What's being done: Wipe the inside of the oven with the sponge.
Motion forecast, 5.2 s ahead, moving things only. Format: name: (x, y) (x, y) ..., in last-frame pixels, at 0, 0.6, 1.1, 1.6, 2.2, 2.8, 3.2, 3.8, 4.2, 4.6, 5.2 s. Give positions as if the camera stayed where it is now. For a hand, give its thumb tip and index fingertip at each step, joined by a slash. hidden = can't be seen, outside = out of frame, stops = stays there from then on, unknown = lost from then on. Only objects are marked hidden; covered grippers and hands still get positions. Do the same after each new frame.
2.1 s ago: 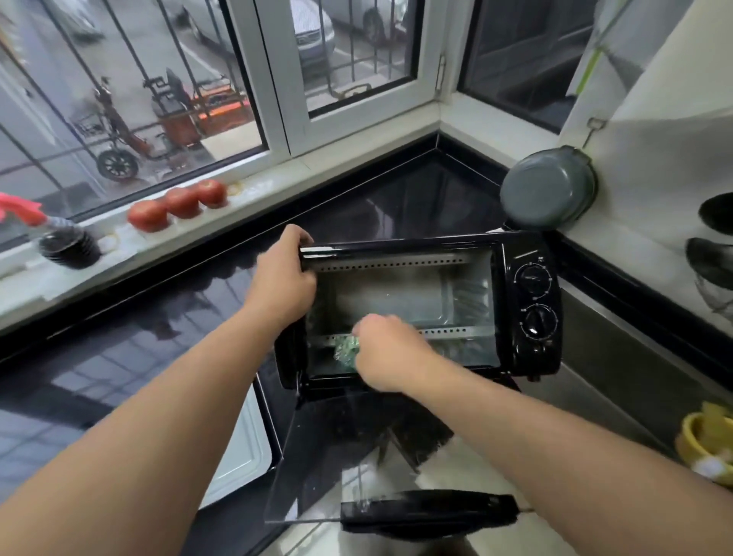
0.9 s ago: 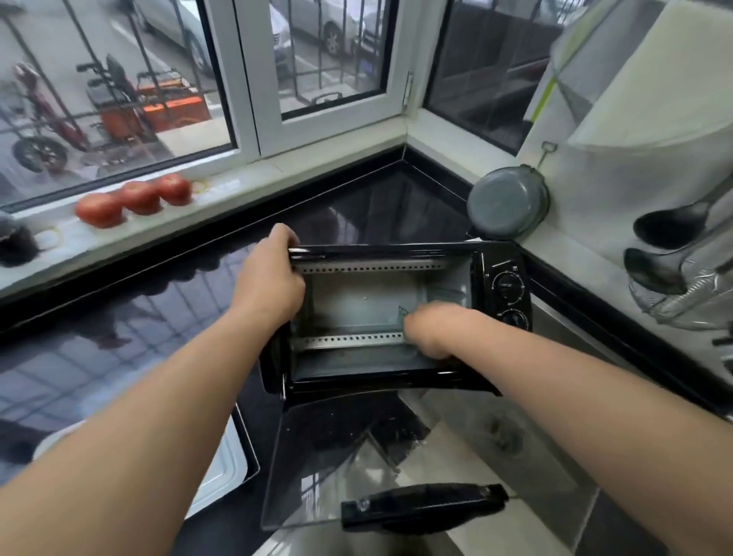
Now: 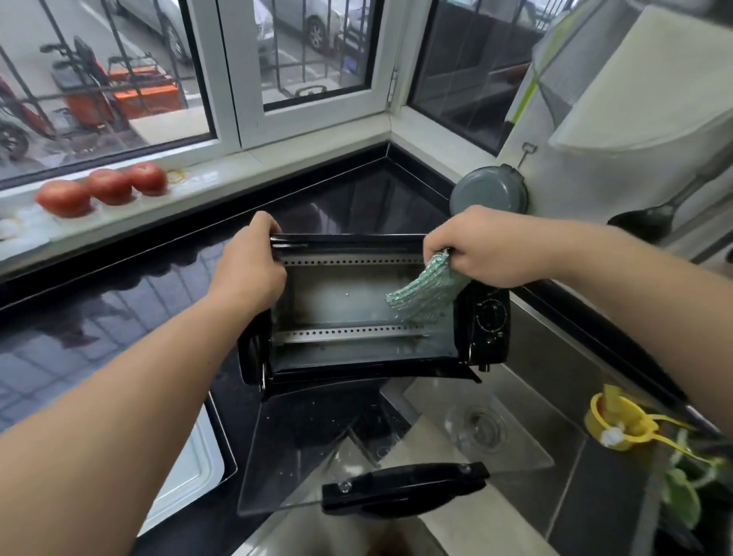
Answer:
green scouring sponge cloth: (427, 291) (403, 345) (388, 340) (392, 334) (384, 346) (399, 345) (411, 343) (351, 351) (400, 346) (388, 344) (380, 346)
right hand: (458, 253)/(435, 277) (430, 317)/(392, 330) (412, 319)/(397, 326) (401, 324)/(399, 317) (380, 338)/(375, 333) (394, 330)/(385, 326) (411, 326)/(413, 325) (353, 347)/(335, 327) (396, 341)/(377, 328) (373, 346)/(370, 320) (368, 347)/(376, 322)

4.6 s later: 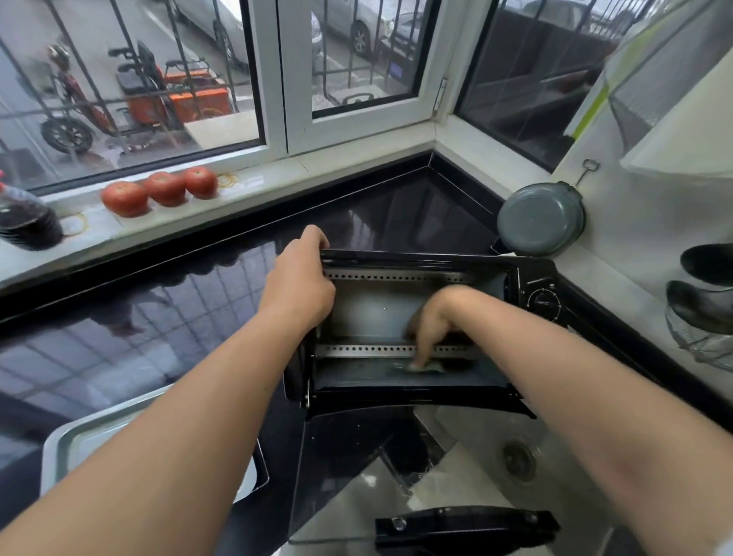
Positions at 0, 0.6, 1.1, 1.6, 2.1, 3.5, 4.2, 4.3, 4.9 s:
green scouring sponge cloth: (426, 366) (419, 366) (341, 366) (388, 370) (451, 374) (468, 302) (474, 294) (469, 289) (484, 287)
black toaster oven: (423, 331) (421, 330) (424, 332) (421, 329) (415, 322) (406, 314) stops
right hand: (412, 367)/(408, 338) (407, 368)/(414, 341) (336, 373)/(335, 333) (408, 364)/(434, 376) (490, 398)/(475, 398) (474, 346)/(476, 327) (463, 352)/(470, 315) (459, 339)/(465, 305) (457, 337)/(461, 310)

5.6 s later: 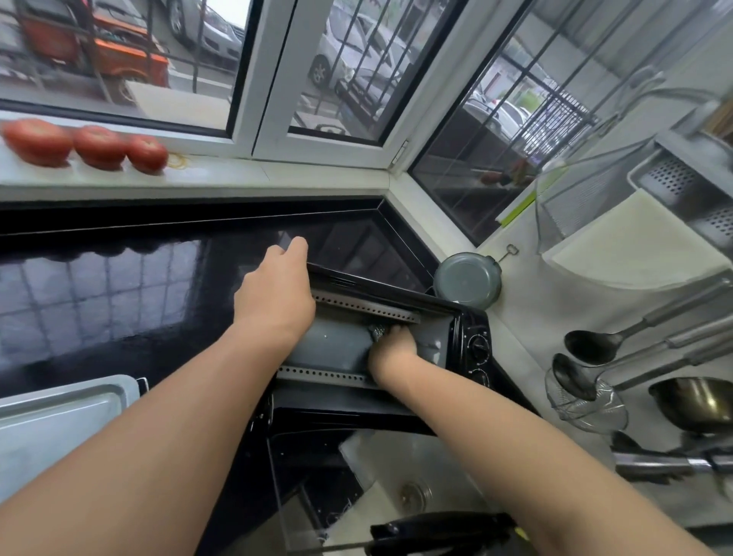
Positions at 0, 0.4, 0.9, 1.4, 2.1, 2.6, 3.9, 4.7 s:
green scouring sponge cloth: (380, 332) (433, 343) (412, 331) (417, 345) (449, 329) (418, 380) (393, 337) (390, 348)
left hand: (283, 286)/(295, 266) (286, 293)/(298, 272) (285, 294)/(298, 276) (289, 292)/(298, 272) (285, 293)/(296, 271) (285, 295)/(297, 273) (282, 298)/(295, 276) (280, 309)/(294, 289)
right hand: (387, 354)/(389, 340) (412, 402)/(413, 357) (409, 374)/(414, 341) (420, 392)/(415, 355) (440, 394)/(435, 343) (437, 415)/(429, 382) (401, 369)/(396, 353) (395, 368)/(392, 343)

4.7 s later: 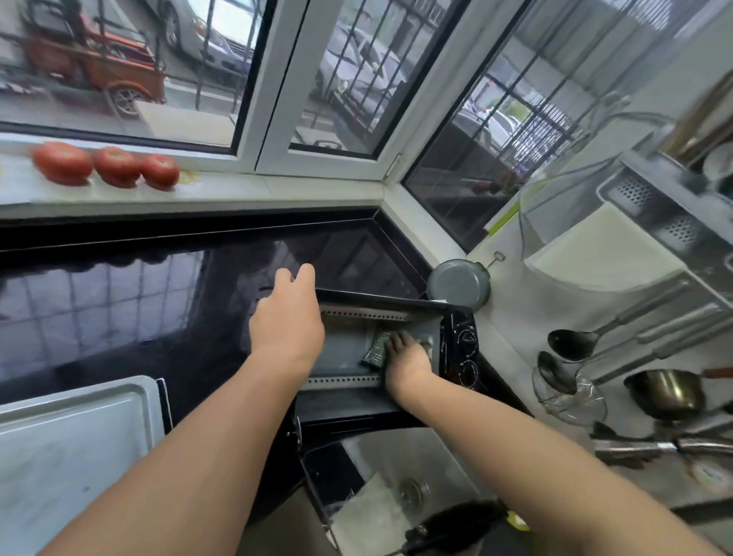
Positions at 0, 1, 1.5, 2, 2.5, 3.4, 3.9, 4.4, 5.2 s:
green scouring sponge cloth: (387, 349) (409, 349) (379, 348) (410, 351) (427, 329) (351, 404) (313, 417) (349, 406) (311, 410)
black toaster oven: (376, 362) (380, 364) (378, 366) (378, 364) (378, 358) (380, 371) (381, 369) (381, 375) (382, 378)
right hand: (393, 367)/(389, 344) (414, 389)/(414, 355) (395, 365)/(397, 357) (418, 392)/(415, 356) (442, 369)/(435, 325) (378, 413)/(343, 401) (343, 423)/(319, 420) (334, 434)/(357, 433) (332, 433)/(334, 448)

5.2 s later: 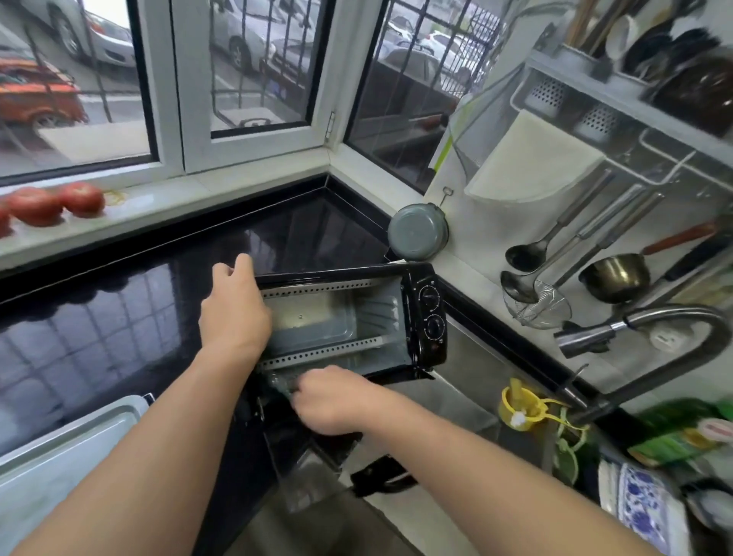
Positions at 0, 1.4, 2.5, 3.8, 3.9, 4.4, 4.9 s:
green scouring sponge cloth: (282, 383) (288, 376) (336, 299) (349, 298) (347, 300) (299, 308) hidden
black toaster oven: (342, 337) (346, 336) (348, 319) (346, 322) (345, 322) (348, 321) (352, 325)
left hand: (243, 305)/(249, 279) (244, 303)/(251, 280) (243, 287)/(252, 262) (238, 289)/(249, 264) (239, 289)/(249, 263) (237, 292)/(248, 265) (237, 299)/(250, 269)
right hand: (305, 397)/(312, 409) (289, 388)/(300, 393) (315, 296)/(323, 300) (318, 310)/(323, 307) (317, 317)/(328, 300) (293, 320)/(299, 300) (258, 346)/(257, 348)

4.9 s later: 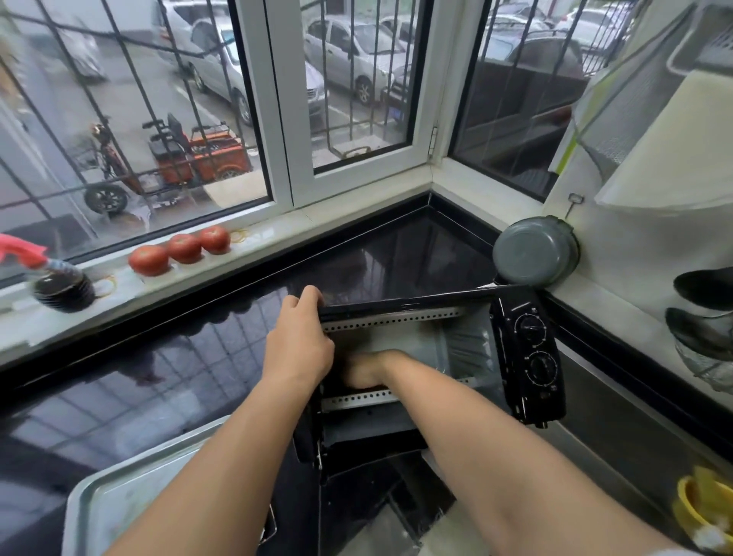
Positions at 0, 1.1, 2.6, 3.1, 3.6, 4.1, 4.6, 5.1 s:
green scouring sponge cloth: hidden (383, 377) (365, 412) (359, 414) (412, 406) (457, 398) (407, 420) (450, 415)
right hand: (337, 382)/(339, 381) (388, 385)/(393, 384) (334, 426)/(336, 391) (359, 407)/(355, 386) (411, 404)/(375, 380) (461, 388)/(444, 380) (427, 412)/(407, 413) (493, 427)/(472, 426)

